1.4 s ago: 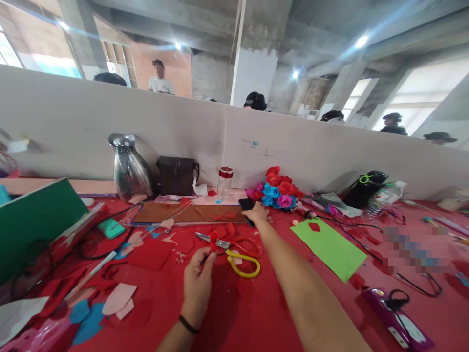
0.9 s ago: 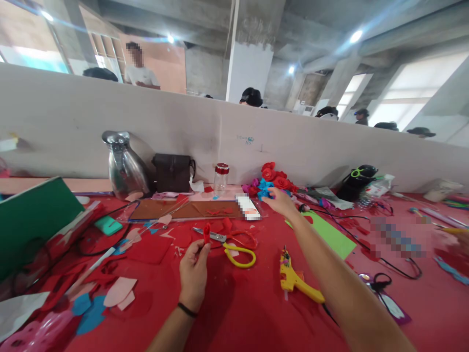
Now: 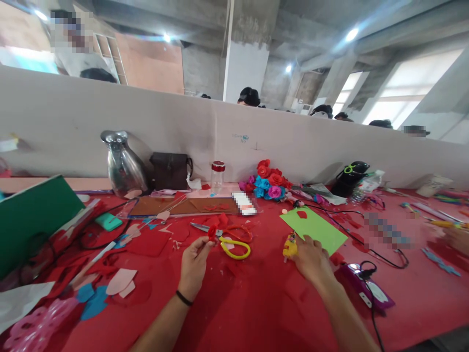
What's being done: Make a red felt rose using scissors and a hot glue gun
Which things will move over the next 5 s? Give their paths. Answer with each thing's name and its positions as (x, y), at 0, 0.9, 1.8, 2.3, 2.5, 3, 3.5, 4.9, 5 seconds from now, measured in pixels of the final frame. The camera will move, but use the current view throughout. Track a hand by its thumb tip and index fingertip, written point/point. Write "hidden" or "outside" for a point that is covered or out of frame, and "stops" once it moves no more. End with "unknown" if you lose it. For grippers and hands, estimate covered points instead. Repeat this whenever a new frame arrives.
red felt rose: (212, 234) (216, 234) (220, 237) (220, 237) (220, 235) (220, 241) (225, 244) (222, 234) (222, 234)
left hand: (213, 239)/(213, 243) (216, 245)/(218, 242) (216, 245)/(215, 245) (215, 246)/(215, 245) (217, 245)/(218, 245) (218, 245)/(219, 243) (216, 246)/(219, 247) (225, 246)/(224, 242) (224, 246)/(224, 243)
right hand: (290, 249)/(288, 239) (216, 244)/(215, 239) (226, 241)/(224, 245) (225, 239)/(226, 243) (225, 238)/(226, 242) (230, 235)/(229, 239) (231, 235)/(230, 241) (226, 238)/(225, 239) (227, 238)/(225, 239)

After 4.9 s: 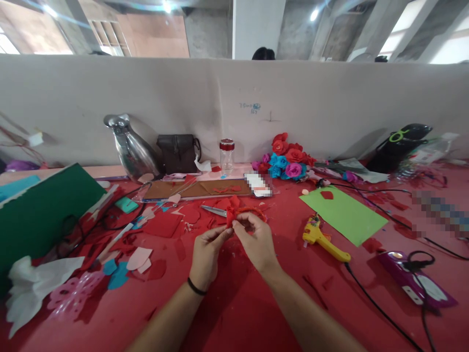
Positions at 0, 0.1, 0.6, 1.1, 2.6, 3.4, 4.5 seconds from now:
red felt rose: (230, 218) (230, 218) (230, 218) (226, 221) (224, 220) (222, 222) (217, 230)
left hand: (233, 231)/(233, 226) (233, 231)/(233, 227) (233, 232)/(233, 228) (223, 229)/(225, 224) (219, 228)/(218, 227) (218, 227)/(219, 227) (212, 227)/(213, 228)
right hand: (235, 222)/(233, 223) (235, 222)/(233, 223) (232, 226)/(231, 224) (224, 231)/(220, 229) (220, 238)/(224, 242) (217, 238)/(225, 243) (220, 240)/(218, 245)

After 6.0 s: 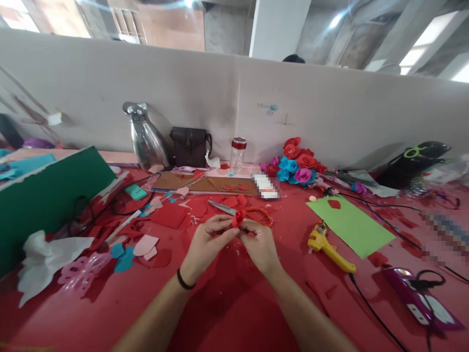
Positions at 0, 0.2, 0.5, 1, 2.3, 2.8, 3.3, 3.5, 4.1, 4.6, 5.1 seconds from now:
red felt rose: (238, 219) (237, 232) (236, 229) (235, 226) (235, 223) (232, 220) (234, 220) (234, 220) (239, 229) (241, 232) (235, 225)
left hand: (237, 231)/(241, 226) (231, 228)/(238, 224) (225, 223)/(232, 222) (233, 229)/(237, 228) (235, 227)/(236, 226) (231, 226)/(230, 224) (236, 229)/(235, 226) (237, 230)/(234, 229) (237, 231)/(240, 230) (239, 234)/(243, 235) (239, 232)/(243, 231)
right hand: (232, 228)/(227, 232) (236, 229)/(232, 225) (245, 222)/(242, 224) (244, 220)/(242, 225) (244, 218)/(241, 224) (244, 218)/(244, 221) (241, 223)/(241, 225) (241, 224)/(243, 225) (244, 221)/(245, 227) (246, 222)/(246, 228) (251, 215)/(248, 222)

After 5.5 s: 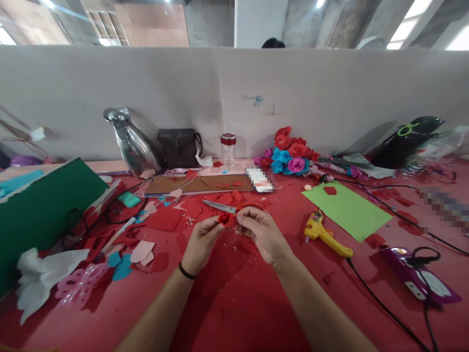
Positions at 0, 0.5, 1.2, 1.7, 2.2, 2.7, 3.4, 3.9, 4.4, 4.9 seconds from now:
left hand: (229, 225)/(233, 224) (232, 229)/(232, 225) (231, 229)/(229, 226) (224, 225)/(223, 223) (226, 224)/(223, 223) (224, 226)/(224, 227) (216, 223)/(220, 223) stops
right hand: (236, 216)/(238, 222) (236, 217)/(238, 223) (233, 219)/(236, 222) (233, 216)/(233, 229) (233, 221)/(234, 217) (233, 222)/(233, 220) (236, 223)/(231, 227) (234, 221)/(232, 224) (231, 227)/(226, 230) (232, 225)/(231, 224)

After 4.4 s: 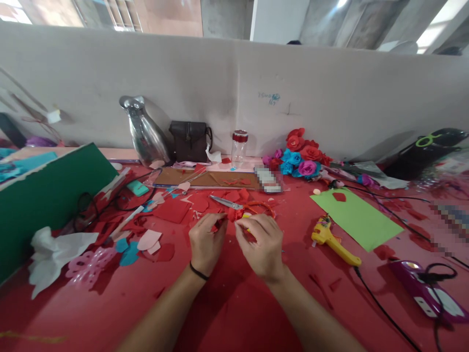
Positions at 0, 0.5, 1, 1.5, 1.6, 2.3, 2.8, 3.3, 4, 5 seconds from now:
red felt rose: (233, 215) (233, 215) (233, 215) (234, 215) (234, 215) (234, 213) (233, 212) (230, 204) (236, 219) (239, 222)
left hand: (224, 219)/(228, 219) (225, 219)/(229, 219) (226, 220)/(230, 221) (225, 219)/(229, 221) (225, 220)/(229, 221) (229, 222)/(228, 223) (235, 221)/(232, 225) (233, 217)/(233, 225) stops
right hand: (241, 224)/(236, 227) (243, 222)/(242, 221) (241, 221)/(237, 220) (241, 226)/(235, 221) (240, 226)/(235, 221) (244, 221)/(243, 212) (246, 222)/(242, 218) (242, 217)/(241, 215) (247, 219)/(245, 218) (249, 219)/(243, 219)

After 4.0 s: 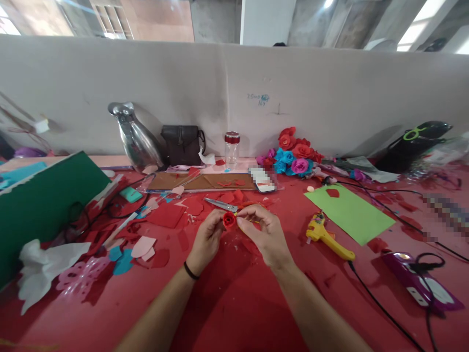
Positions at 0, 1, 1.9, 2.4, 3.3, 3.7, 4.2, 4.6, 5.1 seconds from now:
red felt rose: (229, 221) (232, 224) (235, 232) (236, 235) (229, 224) (227, 221) (230, 220) (229, 218) (235, 233)
left hand: (225, 221)/(232, 225) (225, 220)/(230, 227) (229, 228)/(230, 238) (230, 230)/(229, 242) (228, 225)/(230, 233) (229, 226)/(233, 231) (221, 217)/(225, 224) (225, 220)/(230, 226) (234, 229)/(232, 241)
right hand: (239, 220)/(236, 219) (241, 220)/(235, 220) (238, 223)/(237, 227) (236, 223)/(239, 230) (236, 226)/(236, 224) stops

